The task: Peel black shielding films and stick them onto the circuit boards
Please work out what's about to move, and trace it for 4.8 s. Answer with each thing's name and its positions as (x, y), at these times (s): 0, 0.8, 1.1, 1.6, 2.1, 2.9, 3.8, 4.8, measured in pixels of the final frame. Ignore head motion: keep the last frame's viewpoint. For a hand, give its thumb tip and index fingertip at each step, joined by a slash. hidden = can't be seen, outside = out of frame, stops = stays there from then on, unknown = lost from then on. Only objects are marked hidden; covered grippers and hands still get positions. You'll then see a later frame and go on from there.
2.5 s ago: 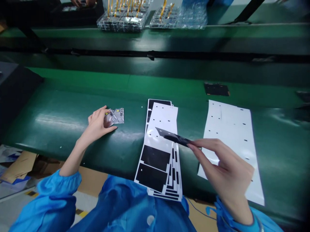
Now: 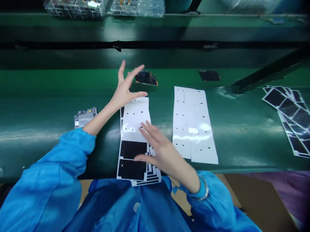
circuit board with silver shield: (85, 118) (85, 118) (85, 118) (85, 118) (85, 118) (89, 118) (128, 133) (135, 130)
black shielding film: (133, 150) (139, 136) (134, 141) (128, 138) (129, 139) (163, 130) (143, 148) (139, 150)
white backing sheet with black films: (134, 134) (138, 124) (132, 125) (131, 121) (130, 113) stops
left hand: (146, 95)/(141, 77) (127, 150)/(129, 153) (130, 154)/(133, 155) (128, 153)/(130, 144) (113, 141)/(116, 129) (97, 134)/(97, 119) (130, 172)/(107, 121) (129, 165)/(123, 146)
right hand: (136, 156)/(138, 131) (137, 149)/(130, 143) (137, 151)/(132, 154) (141, 153)/(132, 148) (145, 139)/(145, 142) (173, 131)/(177, 130) (160, 146)/(167, 148) (160, 146)/(170, 150)

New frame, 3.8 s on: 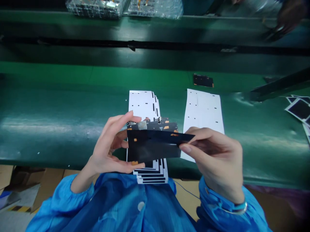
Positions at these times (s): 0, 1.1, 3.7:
left hand: (144, 166)/(130, 113) (143, 160)/(144, 138) (194, 201)/(200, 197)
right hand: (176, 144)/(184, 146) (178, 144)/(189, 148) (202, 185)/(203, 180)

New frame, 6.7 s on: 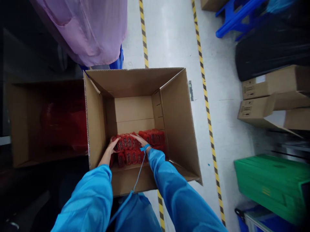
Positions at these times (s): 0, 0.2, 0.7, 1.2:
bundle of red bubble-wrap bags: (126, 142) (128, 143) (110, 197) hidden
right hand: (128, 137)/(128, 136) (131, 137)/(131, 135) (146, 175)/(142, 128) unknown

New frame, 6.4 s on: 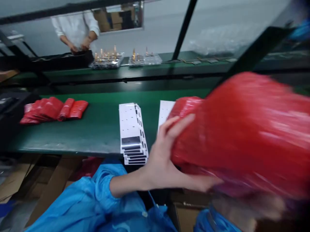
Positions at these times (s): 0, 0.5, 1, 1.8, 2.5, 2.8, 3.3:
bundle of red bubble-wrap bags: (237, 135) (91, 97) (91, 100) (78, 103) (116, 102) (109, 105) (38, 129)
left hand: (226, 188)/(192, 118) (85, 101)/(82, 95) (83, 102)/(86, 101) (72, 104)/(69, 103) (113, 112)/(109, 106) (108, 115)/(103, 107) (30, 135)/(24, 132)

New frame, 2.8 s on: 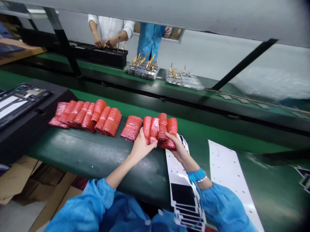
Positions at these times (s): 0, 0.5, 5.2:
bundle of red bubble-wrap bags: (160, 131) (77, 146) (69, 176)
left hand: (156, 142)/(147, 128) (69, 152)/(57, 141) (139, 194)/(131, 171)
right hand: (166, 133)/(165, 130) (73, 156)/(94, 132) (166, 177)/(164, 161)

